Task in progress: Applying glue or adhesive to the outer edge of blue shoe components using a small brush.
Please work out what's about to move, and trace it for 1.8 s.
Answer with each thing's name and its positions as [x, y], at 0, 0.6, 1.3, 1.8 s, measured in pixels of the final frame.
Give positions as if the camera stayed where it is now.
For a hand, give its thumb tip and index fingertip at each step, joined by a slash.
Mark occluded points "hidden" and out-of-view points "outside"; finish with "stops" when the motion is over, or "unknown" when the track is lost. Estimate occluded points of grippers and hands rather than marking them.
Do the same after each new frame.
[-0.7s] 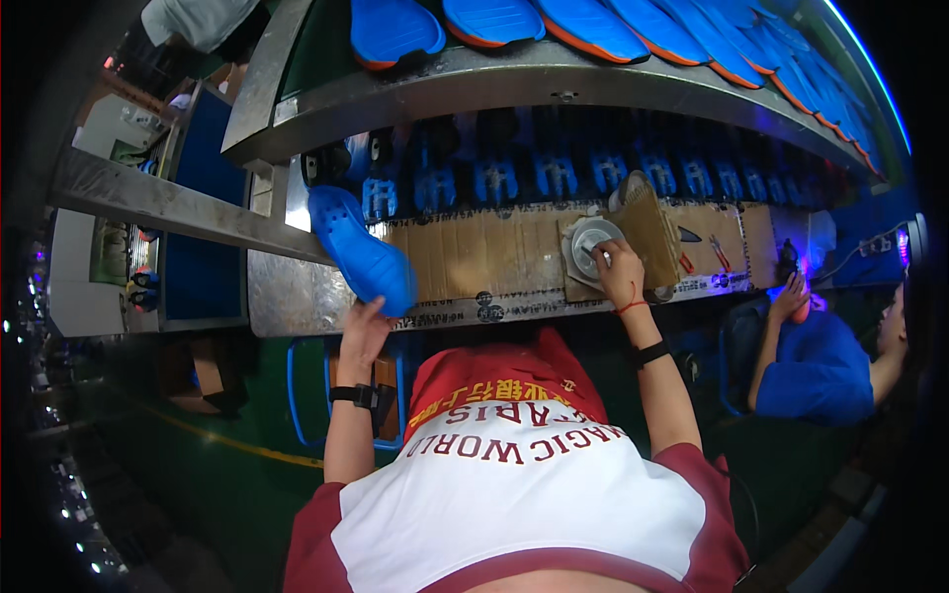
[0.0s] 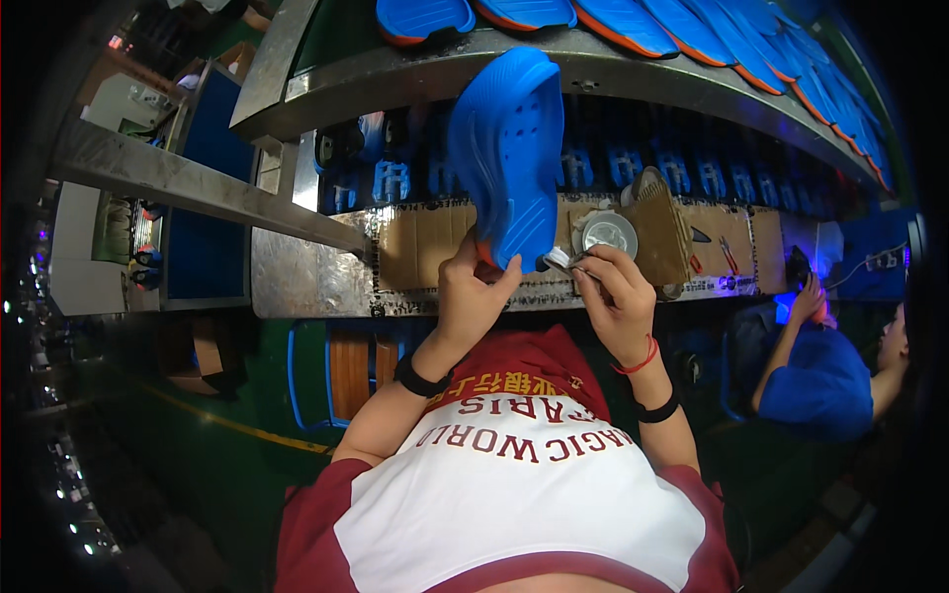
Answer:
blue shoe sole with orange trim: [509, 156] [515, 161] [523, 155] [367, 51]
small glue brush: [562, 261] [555, 262] [549, 262] [619, 255]
left hand: [515, 259]/[500, 240] [513, 263]/[494, 225] [514, 258]/[495, 218] [378, 117]/[348, 96]
right hand: [583, 276]/[586, 265] [578, 268]/[579, 259] [572, 272]/[573, 262] [633, 265]/[636, 254]

